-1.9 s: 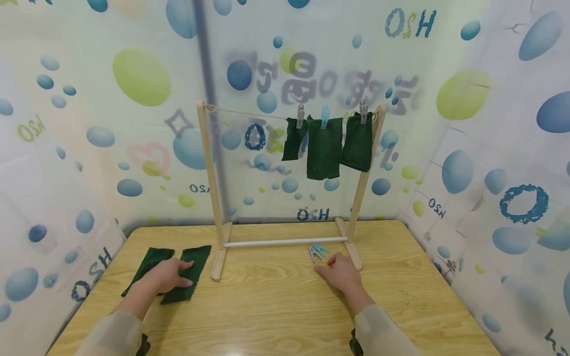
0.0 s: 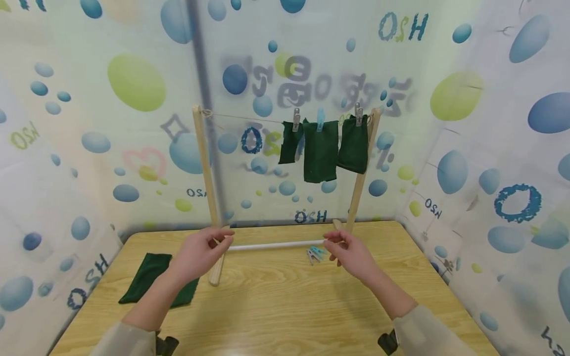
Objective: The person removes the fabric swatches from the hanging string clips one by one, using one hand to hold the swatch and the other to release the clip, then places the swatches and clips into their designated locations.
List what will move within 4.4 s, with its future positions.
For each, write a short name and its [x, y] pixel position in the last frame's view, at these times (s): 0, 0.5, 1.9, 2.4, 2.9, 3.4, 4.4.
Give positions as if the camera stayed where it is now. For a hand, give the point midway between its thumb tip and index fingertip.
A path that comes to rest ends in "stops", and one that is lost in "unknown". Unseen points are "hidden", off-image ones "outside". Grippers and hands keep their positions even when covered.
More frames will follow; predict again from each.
small dark green fabric swatch: [290, 143] [290, 143] [290, 143] [290, 142] [292, 144] [292, 146] [291, 177]
gray plastic clothespin: [296, 120] [296, 120] [296, 120] [296, 118] [297, 120] [297, 123] [319, 133]
left hand: [229, 238] [251, 214] [282, 134] [287, 131] [285, 132] [282, 134] [284, 156]
right hand: [320, 240] [322, 201] [294, 113] [290, 112] [292, 113] [295, 117] [321, 131]

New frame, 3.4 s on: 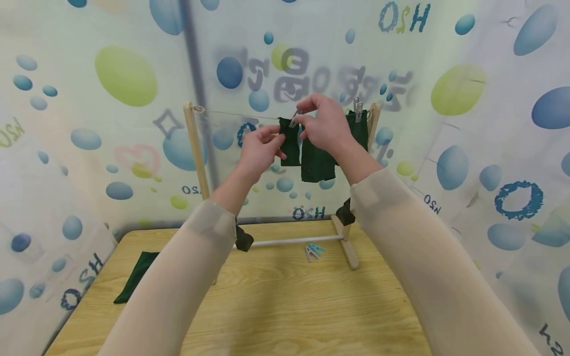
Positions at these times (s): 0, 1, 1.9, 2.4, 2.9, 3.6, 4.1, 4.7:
small dark green fabric swatch: [289, 142] [289, 175] [257, 228] [251, 244] [249, 261] [245, 275] [242, 274] [237, 280]
gray plastic clothespin: [295, 119] [317, 129] [335, 225] [336, 257] [338, 266] [332, 270] stops
left hand: [279, 130] [281, 153] [257, 212] [249, 230] [245, 250] [243, 266] [238, 264] [235, 274]
right hand: [292, 112] [320, 127] [336, 223] [334, 254] [337, 267] [333, 277] stops

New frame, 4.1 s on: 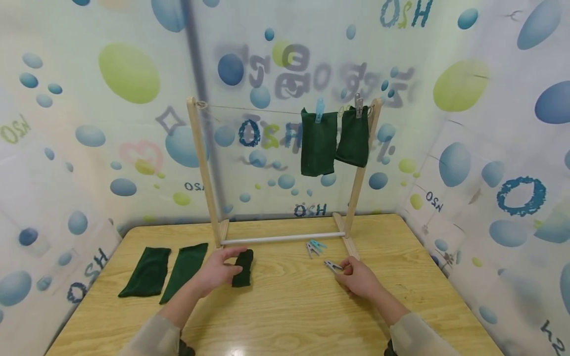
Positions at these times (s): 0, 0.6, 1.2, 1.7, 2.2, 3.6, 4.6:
small dark green fabric swatch: [243, 269] [239, 276] [237, 278] [238, 278] [234, 277] stops
gray plastic clothespin: [332, 266] [332, 266] [332, 266] [332, 265] [333, 262] [335, 255] [335, 255]
left hand: [240, 260] [237, 270] [230, 272] [234, 279] stops
right hand: [333, 273] [334, 273] [333, 273] [333, 273] [333, 268] [336, 261] [336, 259]

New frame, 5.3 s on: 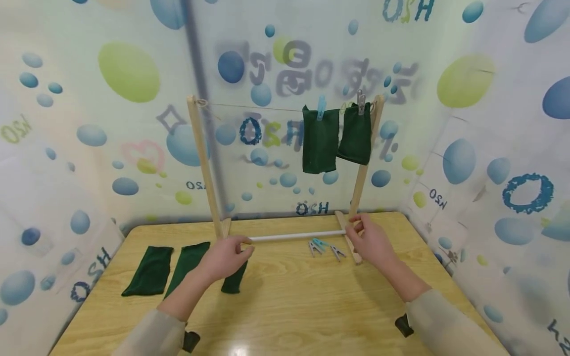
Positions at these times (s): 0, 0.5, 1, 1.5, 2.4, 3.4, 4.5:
long dark green fabric swatch: [321, 141] [321, 141] [321, 141] [321, 141] [317, 144] [314, 161] [267, 229]
light blue plastic clothespin: [321, 108] [321, 108] [321, 108] [321, 108] [322, 107] [336, 115] [332, 212]
left hand: [250, 247] [274, 213] [293, 163] [303, 128] [307, 123] [301, 134] [255, 200]
right hand: [344, 224] [340, 180] [331, 138] [321, 100] [317, 101] [338, 106] [334, 213]

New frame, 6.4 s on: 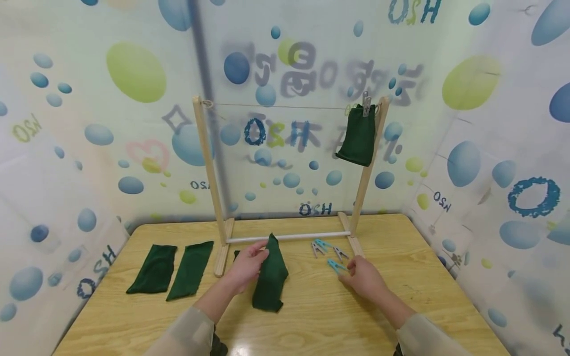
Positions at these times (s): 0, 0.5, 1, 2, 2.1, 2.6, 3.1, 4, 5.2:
left hand: [264, 246] [262, 246] [256, 248] [266, 278] [265, 279] [263, 281] [263, 282] [265, 267] [305, 197]
right hand: [339, 274] [342, 279] [343, 280] [343, 281] [342, 281] [342, 280] [342, 281] [345, 277] [371, 178]

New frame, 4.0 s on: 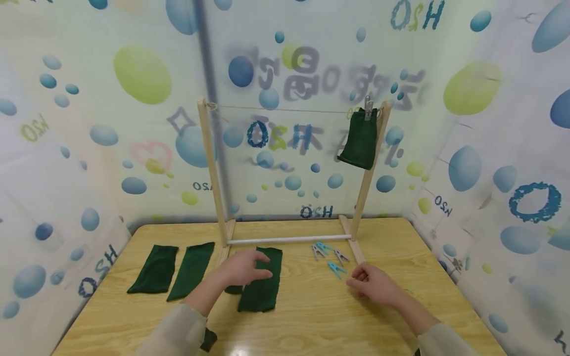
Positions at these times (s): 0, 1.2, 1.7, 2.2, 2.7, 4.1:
left hand: [266, 269] [307, 199] [330, 161] [340, 141] [348, 127] [351, 123]
right hand: [345, 280] [372, 181] [382, 136] [375, 108] [365, 95] [372, 105]

